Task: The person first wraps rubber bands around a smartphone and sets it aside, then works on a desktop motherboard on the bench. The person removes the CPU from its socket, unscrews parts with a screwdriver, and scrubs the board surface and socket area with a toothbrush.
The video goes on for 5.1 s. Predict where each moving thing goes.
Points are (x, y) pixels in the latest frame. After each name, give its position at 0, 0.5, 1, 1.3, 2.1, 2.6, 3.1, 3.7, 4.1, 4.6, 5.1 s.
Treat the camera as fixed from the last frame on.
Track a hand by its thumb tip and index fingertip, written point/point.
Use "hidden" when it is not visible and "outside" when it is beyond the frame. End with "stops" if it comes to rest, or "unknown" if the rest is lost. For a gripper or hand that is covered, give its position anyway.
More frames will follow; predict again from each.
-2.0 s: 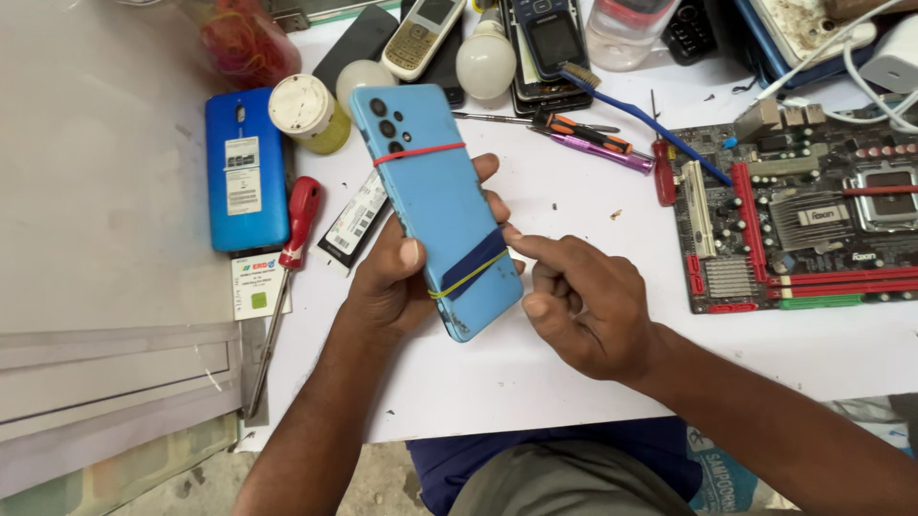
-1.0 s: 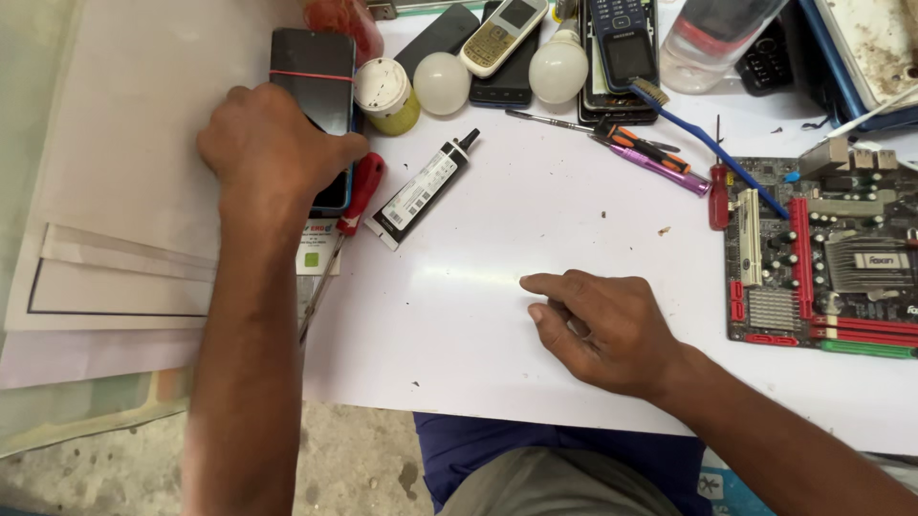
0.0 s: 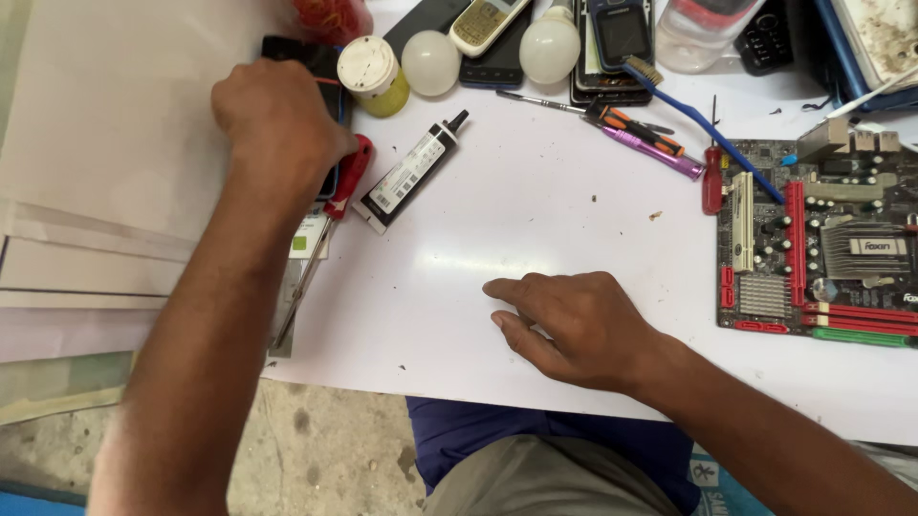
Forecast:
light blue smartphone with rubber bands: (301, 122) (309, 124) (228, 117) stops
blue toothbrush: (707, 128) (707, 128) (707, 128) (680, 114) (582, 96) (643, 89) (652, 5) (635, 33) (623, 72) (624, 80) (622, 70)
purple precision screwdriver: (650, 151) (650, 151) (650, 151) (650, 151) (563, 227) (486, 166) (557, 30) (580, 19) outside (603, 9) (610, 34)
orange and black screwdriver: (637, 130) (637, 130) (637, 130) (637, 130) (551, 216) (452, 168) (540, 47) (562, 18) outside outside (643, 20)
thin metal pry tool: (539, 102) (539, 102) (539, 102) (539, 102) (488, 90) (554, 114) outside outside (607, 89) (609, 108) (607, 95)
small red screwdriver: (713, 169) (713, 169) (713, 169) (713, 169) (713, 169) (713, 169) (713, 169) (713, 169) (713, 169) (713, 169) (669, 203)
left hand: (337, 142)/(298, 114) (324, 122)/(315, 115) (439, 180)/(408, 144) (539, 166)/(575, 124) (499, 217)/(505, 216) (452, 200)/(464, 208) (563, 75)/(579, 80) (587, 59)/(600, 50) (605, 13)/(617, 7) (648, 2)/(636, 9) (663, 238)/(685, 162)
right hand: (502, 320)/(491, 293) (506, 332)/(495, 305) (534, 329)/(524, 305) (687, 144)/(707, 118) (573, 121)/(588, 93) (613, 143)/(595, 117) (622, 2)/(611, 8) (589, 10)/(614, 19) outside (729, 61)/(727, 53) outside

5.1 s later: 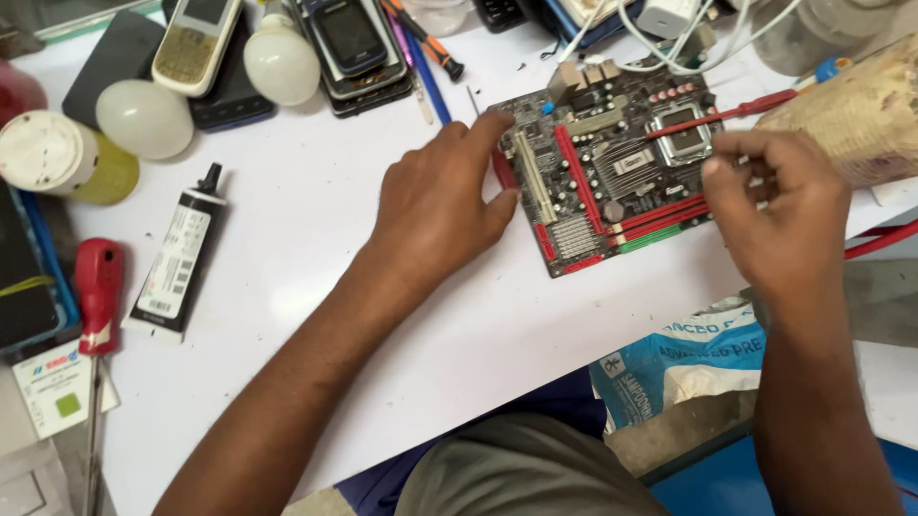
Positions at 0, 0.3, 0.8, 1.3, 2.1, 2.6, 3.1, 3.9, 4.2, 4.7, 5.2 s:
small red screwdriver: (501, 162) (474, 120) (464, 107) stops
long red tester screwdriver: (721, 116) (721, 116) (711, 120) (688, 75) (685, 69) (712, 31) (733, 8) (683, 69) stops
desktop motherboard with red slots: (610, 172) (619, 169) (614, 175) (611, 163) (613, 164) (622, 168) (628, 211) (395, 340) (393, 322) (408, 284) (415, 279)
silver Foxin heatsink: (627, 165) (627, 165) (627, 165) (627, 165) (627, 165) (627, 165) (646, 218) (393, 363) (385, 341) (396, 300) (397, 296)
black and white glue tube: (178, 258) (178, 258) (178, 258) (178, 258) (178, 258) (178, 258) (178, 258) (178, 258) (178, 258) (170, 247) (155, 241)
left hand: (506, 193)/(498, 130) (470, 159)/(475, 121) (547, 189)/(500, 156) (623, 201)/(591, 156) (590, 131)/(553, 87) (565, 103)/(537, 79) (570, 153)/(532, 139) (306, 299)/(273, 287) (314, 281)/(282, 276) (330, 243)/(297, 219) (325, 246)/(288, 214)
right hand: (714, 164)/(721, 140) (726, 195)/(751, 168) (683, 144)/(676, 126) (705, 79)/(695, 77) (698, 78)/(695, 75) (728, 42)/(723, 41) (735, 29)/(746, 15) (622, 148)/(636, 109) (483, 261)/(491, 229) (490, 232)/(501, 199) (495, 218)/(505, 198)

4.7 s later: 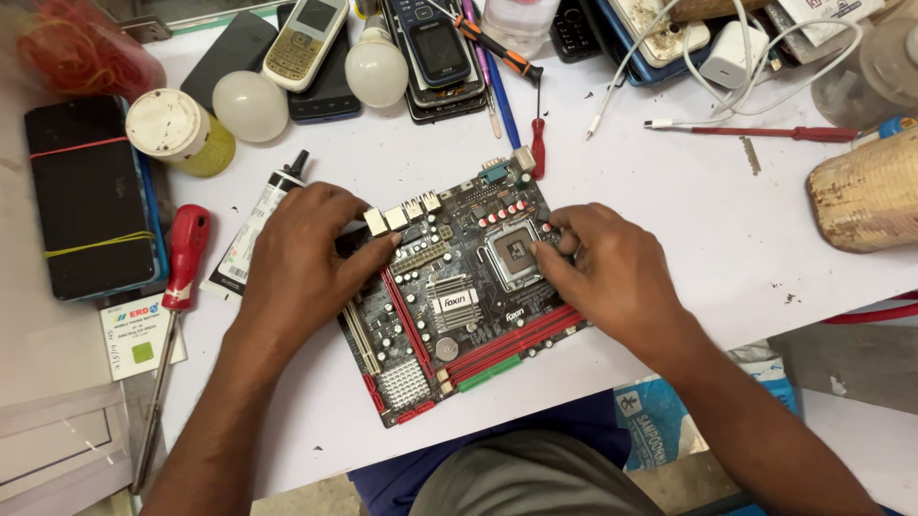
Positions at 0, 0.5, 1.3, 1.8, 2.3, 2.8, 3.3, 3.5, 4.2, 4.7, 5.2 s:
small red screwdriver: (538, 136) (538, 136) (538, 136) (538, 136) (538, 136) (538, 136) (538, 136) (549, 131) (557, 110) (558, 94) (530, 102)
desktop motherboard with red slots: (456, 291) (463, 287) (455, 276) (451, 273) (451, 270) (443, 265) (438, 262) (438, 264) (430, 258) stops
silver Foxin heatsink: (455, 301) (456, 298) (443, 288) (430, 276) stops
black and white glue tube: (258, 226) (246, 220) (230, 206) stops
left hand: (391, 242)/(364, 217) (386, 245)/(356, 211) (381, 227)/(358, 192) (373, 226)/(355, 189) (371, 221)/(355, 181) (364, 212)/(346, 170) (349, 208)/(334, 155) (341, 195)/(327, 148) (316, 208)/(307, 153) (381, 240)/(370, 227) (333, 222)/(313, 218)
right hand: (540, 252)/(553, 222) (547, 239)/(557, 221) (554, 212)/(567, 195) (562, 128)/(580, 140) (551, 132)/(569, 144) (552, 125)/(561, 128) (558, 131)/(547, 111) (542, 148)/(547, 125) (563, 138)/(569, 123) (589, 124)/(583, 111) (579, 121)/(587, 116)

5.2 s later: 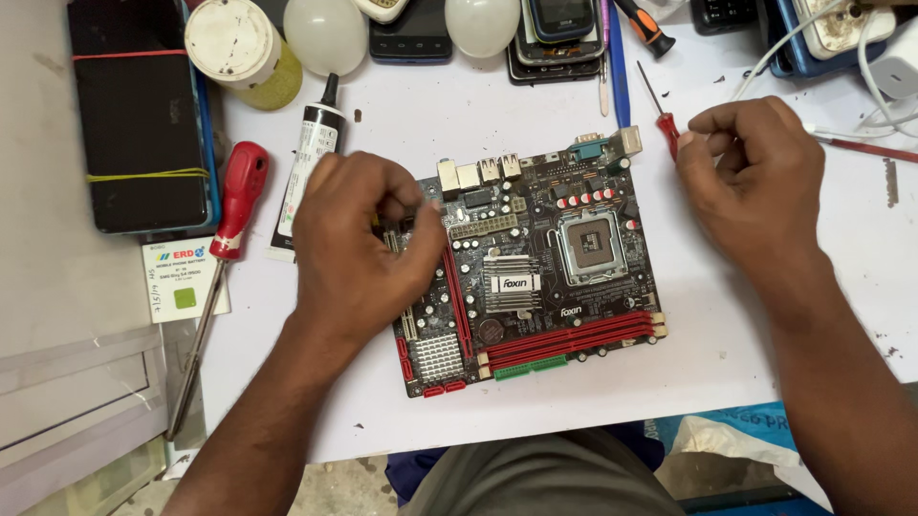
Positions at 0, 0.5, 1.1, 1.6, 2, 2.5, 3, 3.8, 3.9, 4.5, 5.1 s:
blue toothbrush: (618, 62) (618, 62) (618, 62) (620, 62) (651, 41) (734, 64) (729, 90) (776, 89) (772, 92) (604, 272) (584, 260)
small red screwdriver: (666, 123) (669, 133) (683, 131) stops
desktop motherboard with red slots: (522, 268) (522, 268) (522, 268) (522, 268) (522, 268) (522, 268) (522, 268) (522, 268) (522, 268) (522, 252) (522, 248)
silver Foxin heatsink: (512, 284) (512, 284) (512, 284) (512, 284) (512, 284) (509, 282) (399, 141) (428, 87) (432, 93) hidden hidden
left hand: (424, 210)/(406, 205) (304, 186)/(314, 133) (331, 167)/(298, 132) (380, 174)/(358, 150) (427, 199)/(403, 163) (507, 317)/(506, 249) (422, 174)/(378, 123) (423, 114)/(400, 71) (435, 136)/(413, 92) (457, 171)/(449, 138) (460, 159)/(452, 134)
right hand: (692, 138)/(702, 134) (700, 129)/(707, 143) (691, 111)/(697, 95) (622, 64)/(637, 59) (666, 54)/(680, 70) (772, 71)/(757, 87) (742, 109)/(733, 104) (773, 110)/(759, 106) (780, 109)/(767, 107) (631, 286)/(617, 254) (616, 268)/(600, 245)

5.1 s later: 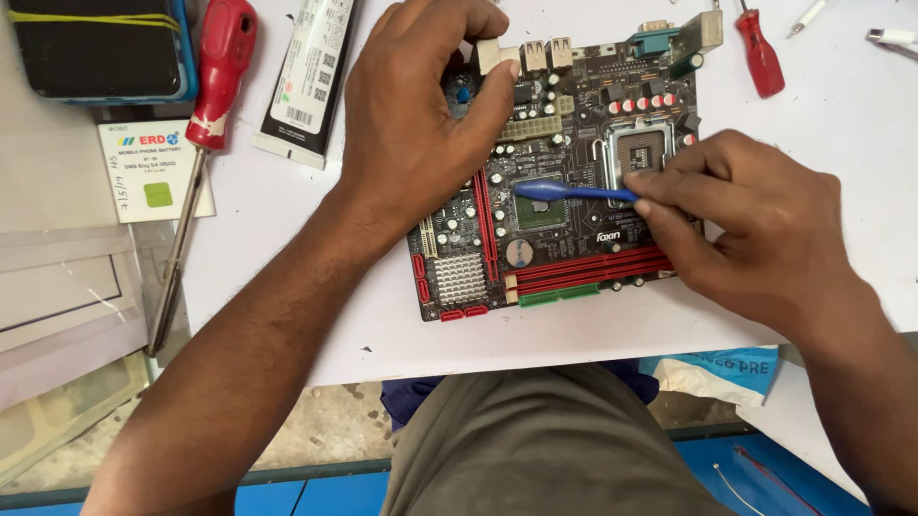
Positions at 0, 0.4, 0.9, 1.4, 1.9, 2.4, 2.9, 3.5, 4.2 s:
blue toothbrush: (620, 195) (614, 190) (617, 205) (657, 214) (659, 216) (659, 216) (674, 116) (690, 120) (690, 120)
desktop motherboard with red slots: (552, 179) (553, 177) (552, 176) (554, 173) (556, 172) (558, 170) (560, 167) stops
left hand: (495, 72)/(491, 40) (498, 71)/(490, 38) (497, 71)/(489, 42) (505, 63)/(493, 36) (507, 60)/(494, 34) (510, 57)/(493, 33) (504, 50)/(495, 22) (514, 41)/(494, 9) (516, 46)/(493, 14)
right hand: (647, 207)/(635, 181) (643, 205)/(632, 181) (639, 216)/(632, 191) (678, 222)/(667, 189) (685, 224)/(674, 193) (689, 226)/(678, 199) (695, 128)/(693, 108) (555, 249)/(522, 246) (535, 251)/(516, 244)

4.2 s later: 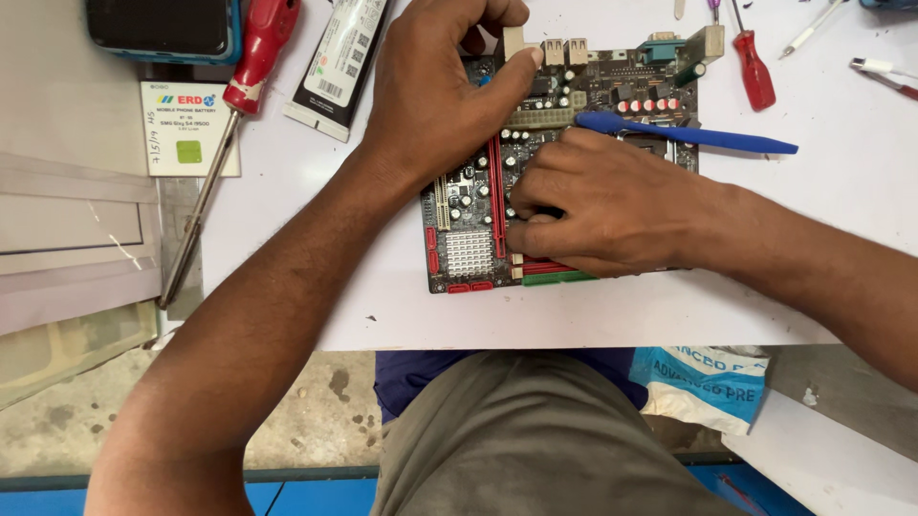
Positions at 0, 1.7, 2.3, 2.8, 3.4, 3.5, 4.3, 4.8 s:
purple precision screwdriver: (713, 6) hidden hidden (700, 73) (547, 161) (540, 168) (565, 165) (548, 175)
left hand: (530, 55)/(510, 24) (528, 64)/(517, 28) (528, 61)/(519, 27) (531, 66)/(518, 28) (534, 75)/(522, 24) stops
right hand: (536, 251)/(518, 242) outside/(738, 1) outside/(800, 6) (681, 109)/(664, 105) (544, 208)/(530, 190) (540, 212)/(528, 195) (551, 220)/(540, 192) (541, 228)/(531, 198)

